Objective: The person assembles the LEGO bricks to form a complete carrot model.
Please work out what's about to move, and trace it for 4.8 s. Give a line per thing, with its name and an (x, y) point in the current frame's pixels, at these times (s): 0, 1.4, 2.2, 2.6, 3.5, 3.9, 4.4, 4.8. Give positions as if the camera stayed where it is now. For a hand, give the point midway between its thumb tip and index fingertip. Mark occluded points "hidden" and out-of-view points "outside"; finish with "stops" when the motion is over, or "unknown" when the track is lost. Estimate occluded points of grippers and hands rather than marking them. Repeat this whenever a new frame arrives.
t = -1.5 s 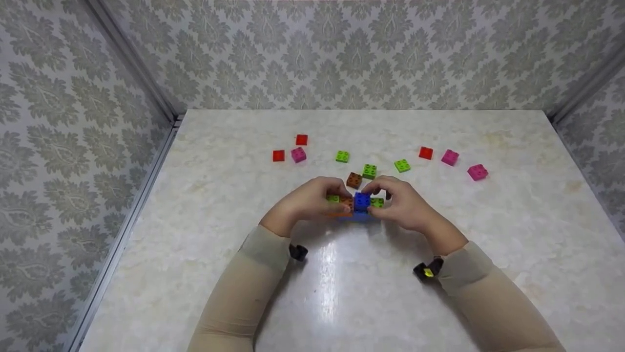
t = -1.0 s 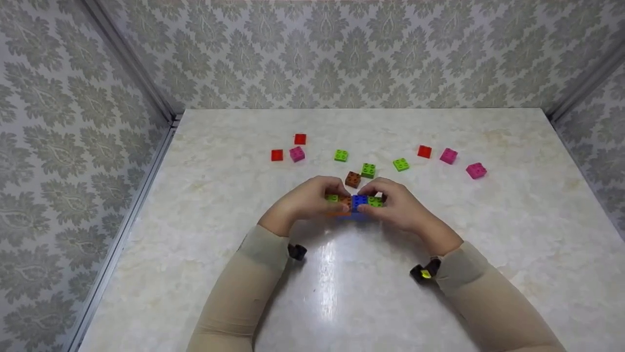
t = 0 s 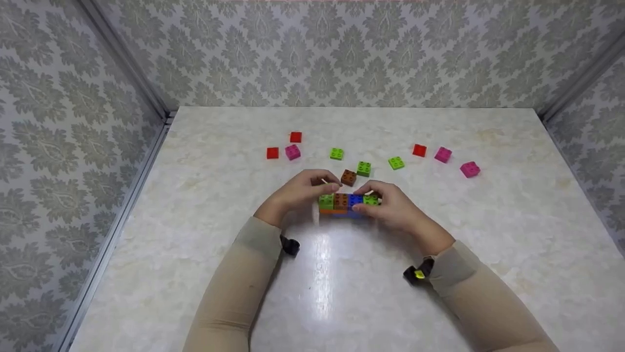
brown square brick: (349, 177) (341, 172) (327, 177) (328, 186) stops
left hand: (336, 186) (337, 170) (321, 176) (322, 187) (325, 187) (325, 189) (327, 194) (328, 193)

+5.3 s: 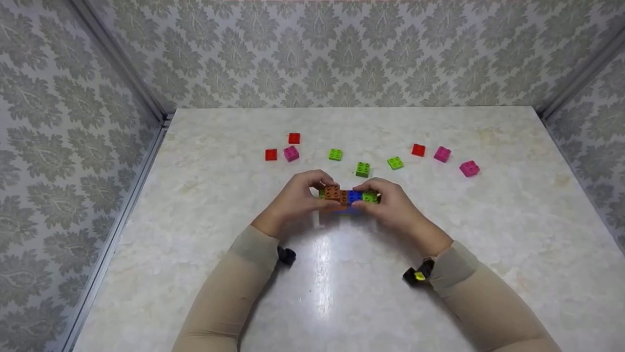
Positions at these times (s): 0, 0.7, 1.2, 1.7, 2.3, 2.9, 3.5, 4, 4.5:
pink square brick: (470, 168) (470, 168) (470, 168) (471, 167) (460, 160) (409, 165) (372, 185) (363, 192) (363, 193)
right hand: (347, 195) (348, 194) (401, 156) (465, 159) (453, 153) (400, 163) (365, 183) (357, 189) (356, 189)

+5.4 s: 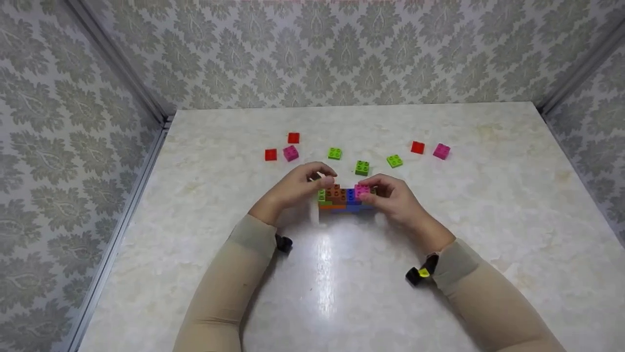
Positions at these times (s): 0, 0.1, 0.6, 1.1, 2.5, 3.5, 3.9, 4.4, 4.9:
lime green square brick: (362, 167) (362, 167) (362, 167) (362, 167) (347, 180) (348, 190) stops
left hand: (331, 177) (331, 164) (348, 160) (356, 167) (341, 181) (344, 192) (343, 192) (344, 191) (302, 148)

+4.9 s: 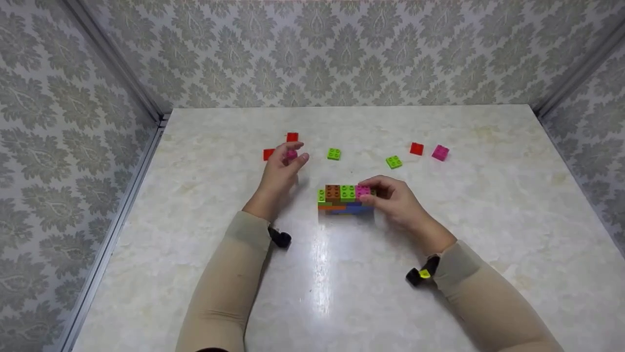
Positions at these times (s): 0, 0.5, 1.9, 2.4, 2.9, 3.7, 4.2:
pink square brick: (291, 154) (290, 153) (324, 171) (340, 183) stops
left hand: (302, 148) (290, 152) (320, 167) (338, 181) (338, 185) stops
right hand: (354, 190) (354, 190) (354, 190) (353, 190) (354, 190) (355, 190) (393, 161)

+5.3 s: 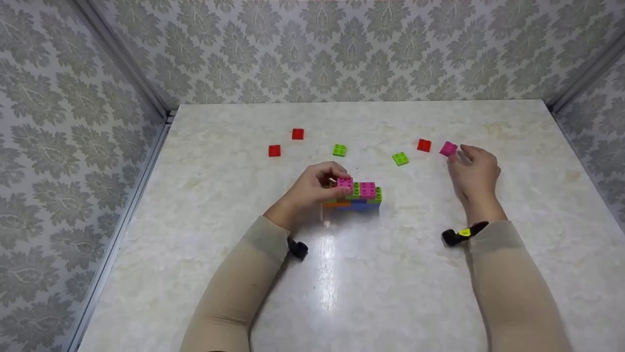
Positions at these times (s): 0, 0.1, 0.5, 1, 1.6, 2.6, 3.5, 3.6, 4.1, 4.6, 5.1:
pink square brick: (448, 149) (448, 149) (448, 149) (441, 151) (398, 158) (358, 185) stops
left hand: (342, 184) (343, 184) (344, 183) (344, 183) (344, 182) (344, 183) (322, 161) (309, 152) (275, 142) (272, 147) (277, 153)
right hand: (450, 148) (451, 148) (447, 147) (435, 149) (395, 154) (355, 182) stops

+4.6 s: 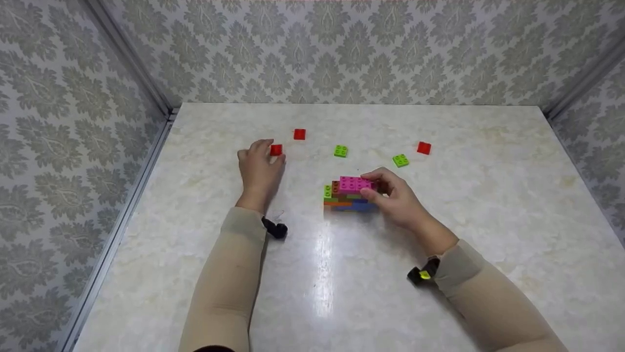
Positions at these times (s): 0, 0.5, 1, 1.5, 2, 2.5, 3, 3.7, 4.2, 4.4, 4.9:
flat red square brick: (276, 150) (282, 155) (292, 157) (318, 167) (328, 167) (334, 173) (339, 180) stops
left hand: (274, 146) (278, 153) (292, 155) (316, 166) (326, 167) (334, 172) (338, 179) (343, 179) stops
right hand: (355, 182) (355, 183) (355, 182) (355, 183) (355, 182) (355, 183) (355, 183) (355, 182) (355, 183) (358, 182) (393, 159)

